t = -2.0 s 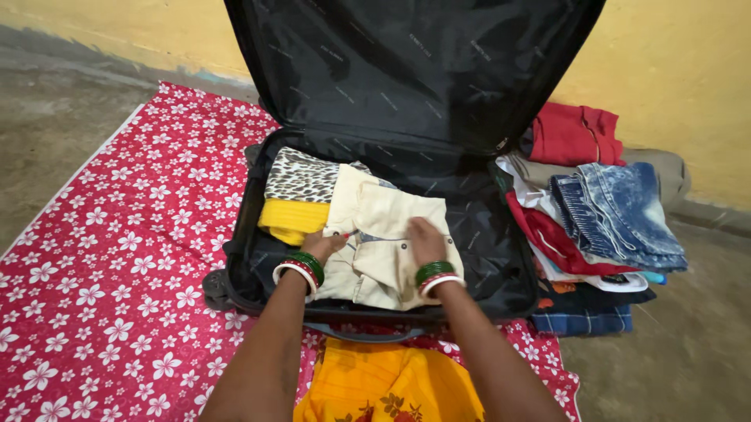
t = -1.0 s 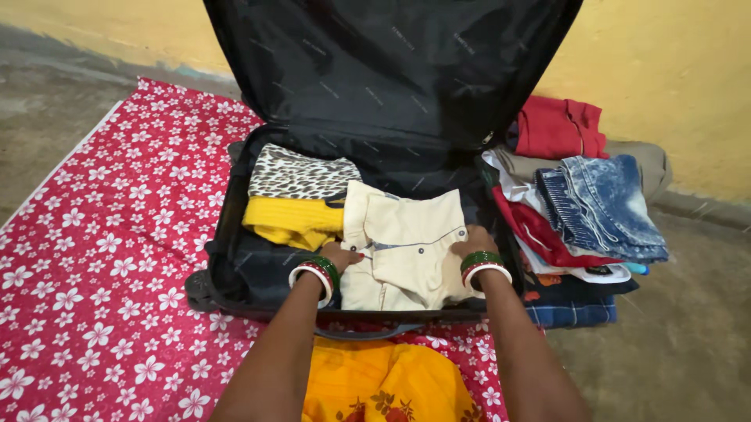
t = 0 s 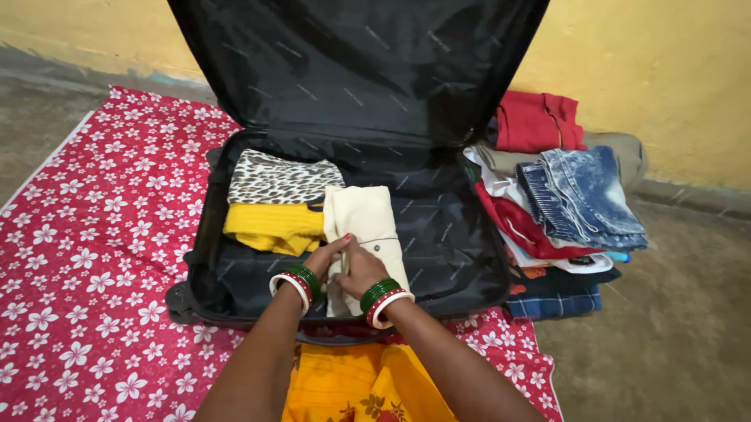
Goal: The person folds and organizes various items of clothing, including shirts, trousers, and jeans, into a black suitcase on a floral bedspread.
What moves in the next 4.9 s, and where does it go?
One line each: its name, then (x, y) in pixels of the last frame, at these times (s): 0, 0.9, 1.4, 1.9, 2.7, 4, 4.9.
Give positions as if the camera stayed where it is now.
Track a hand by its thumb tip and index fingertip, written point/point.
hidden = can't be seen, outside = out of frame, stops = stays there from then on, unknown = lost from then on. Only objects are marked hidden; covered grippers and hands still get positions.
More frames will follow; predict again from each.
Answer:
cream buttoned garment: (366, 244) (377, 210) (357, 173) (371, 166) (383, 182) (487, 110) (534, 159)
left hand: (345, 237)/(349, 249) (355, 212)/(354, 206) (332, 187)/(331, 171) (320, 168)/(331, 163) (327, 174)/(315, 149) (397, 92)/(389, 97) (488, 145)/(479, 136)
right hand: (342, 271)/(351, 240) (403, 226)/(405, 223) (415, 208)/(397, 192) (406, 198)/(409, 171) (420, 199)/(423, 164) (545, 105)/(533, 89) (588, 145)/(595, 135)

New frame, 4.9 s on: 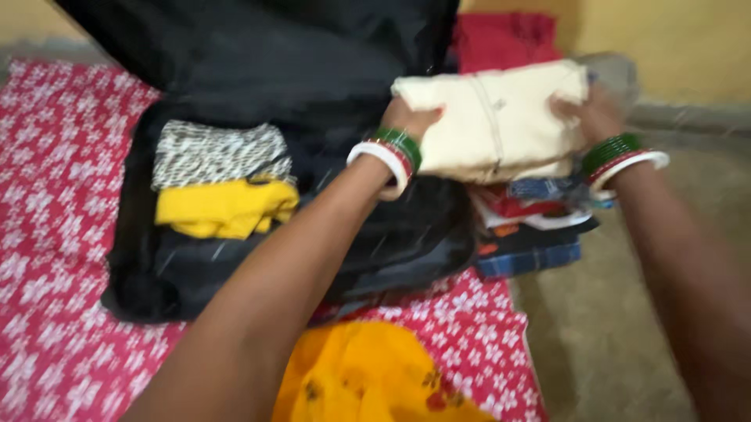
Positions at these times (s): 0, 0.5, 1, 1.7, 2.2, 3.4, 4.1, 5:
cream buttoned garment: (493, 120) (532, 87) (537, 127) (552, 134) (548, 138) stops
leopard-print garment: (221, 155) (221, 155) (221, 155) (221, 155) (221, 155) (225, 170) (244, 141) (332, 158)
left hand: (440, 108)/(432, 98) (474, 83)/(475, 74) (496, 127)/(482, 95) (500, 135)/(469, 115) (293, 145)/(275, 96) (217, 197)/(232, 160) (238, 95)/(233, 93) (252, 152)/(259, 143)
right hand: (550, 98)/(559, 86) (601, 71)/(614, 54) (582, 122)/(588, 108) (612, 123)/(626, 108) (418, 107)/(421, 77) (265, 198)/(245, 155) (286, 142)/(284, 131) (396, 134)/(398, 127)

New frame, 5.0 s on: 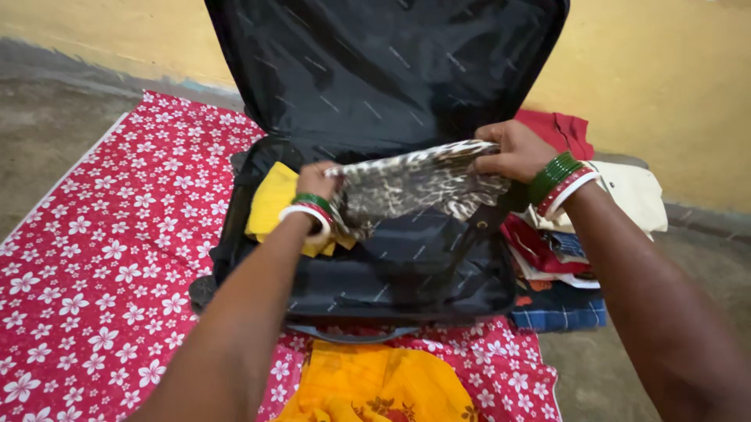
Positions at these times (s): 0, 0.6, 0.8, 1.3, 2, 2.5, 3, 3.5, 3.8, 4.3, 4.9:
leopard-print garment: (413, 185) (364, 253) (358, 266) (352, 268) (368, 264) (367, 265) (345, 266) (363, 270) stops
left hand: (337, 175)/(343, 170) (289, 222)/(288, 214) (280, 232)/(275, 228) (283, 265)/(294, 238) (275, 221)/(284, 221) (288, 222)/(284, 222) (284, 262)/(273, 243) (296, 247)/(282, 237) (376, 216)/(358, 224) (326, 248)/(306, 236) (339, 253)/(323, 240)
right hand: (471, 171)/(472, 167) (463, 237)/(462, 228) (455, 249)/(451, 240) (416, 274)/(415, 250) (316, 270)/(323, 247) (283, 287)/(278, 261) (378, 247)/(371, 248) (338, 267)/(339, 259) (380, 225)/(361, 241) (378, 253)/(380, 229) (390, 268)/(379, 247)

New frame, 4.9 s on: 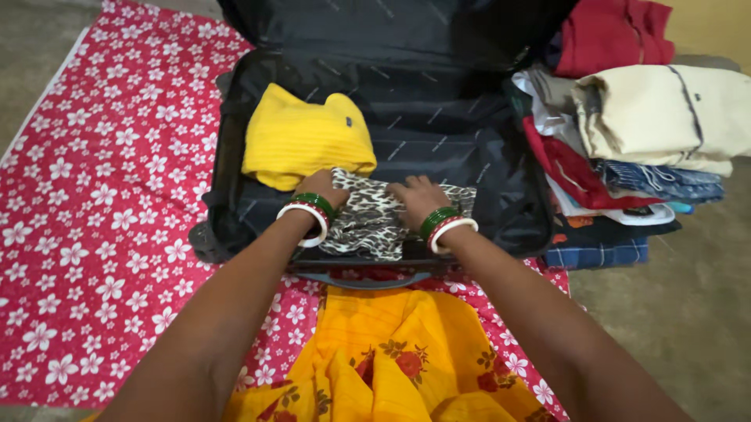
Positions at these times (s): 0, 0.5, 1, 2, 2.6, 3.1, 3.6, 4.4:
leopard-print garment: (381, 216) (383, 215) (391, 222) (409, 219) (414, 217) (457, 166) (616, 91) (659, 2)
left hand: (348, 196)/(329, 182) (343, 195)/(335, 178) (400, 195)/(395, 178) (385, 213)/(369, 215) (394, 203)/(381, 188) (430, 142)/(433, 140) (565, 78)/(569, 65) (636, 38)/outside
right hand: (406, 212)/(392, 189) (405, 221)/(410, 216) (428, 161)/(406, 186) (426, 216)/(447, 197) (432, 216)/(451, 191) (477, 137)/(496, 114) (646, 50)/(660, 32) (643, 9)/outside

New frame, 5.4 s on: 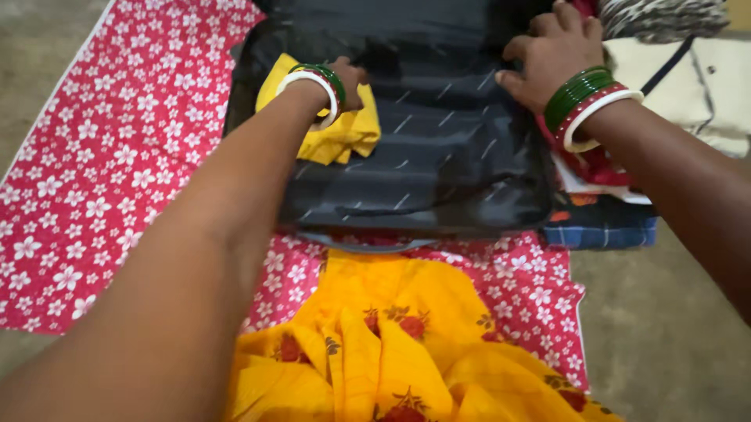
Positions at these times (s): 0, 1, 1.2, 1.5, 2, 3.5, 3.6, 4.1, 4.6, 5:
yellow ribbed sweater: (334, 123) (326, 90) (327, 89) (328, 90) (331, 101) (374, 85) (366, 103) (373, 146) (374, 149) (366, 154)
left hand: (352, 109)/(360, 86) (316, 112)/(318, 54) (315, 108)/(320, 55) (316, 106)/(311, 52) (322, 106)/(320, 78) (295, 55)/(301, 55) (285, 77)/(289, 75) (278, 104)/(277, 113) (281, 110)/(280, 116) (281, 95)/(282, 101)
right hand: (503, 77)/(514, 58) (345, 112)/(350, 59) (343, 117)/(347, 57) (340, 115)/(345, 62) (340, 90)/(341, 91) (457, 88)/(443, 88) (467, 116)/(454, 120) (462, 156)/(482, 138) (448, 150)/(468, 146) (440, 163)/(456, 137)

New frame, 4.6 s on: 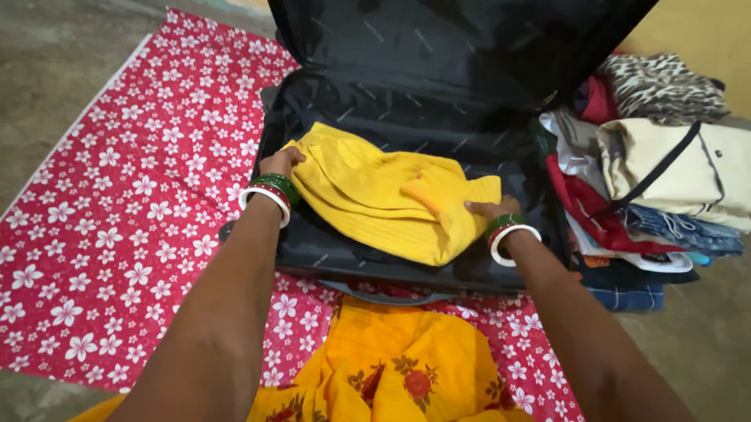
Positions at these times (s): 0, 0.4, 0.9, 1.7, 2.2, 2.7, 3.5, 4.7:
yellow ribbed sweater: (390, 197) (382, 202) (380, 198) (415, 193) (408, 200) (415, 204) (417, 202) (404, 206)
left hand: (301, 155)/(299, 159) (304, 142)/(303, 147) (301, 150)/(301, 158) (416, 161)/(403, 141) (448, 241)/(456, 218) (434, 219)/(435, 214) (389, 176)/(380, 182) (386, 192)/(368, 175)
right hand: (467, 204)/(485, 200) (457, 216)/(473, 190) (436, 209)/(439, 190) (433, 228)/(423, 205) (475, 207)/(470, 215) (442, 207)/(449, 201) (442, 205)/(450, 186) (392, 208)/(395, 170)

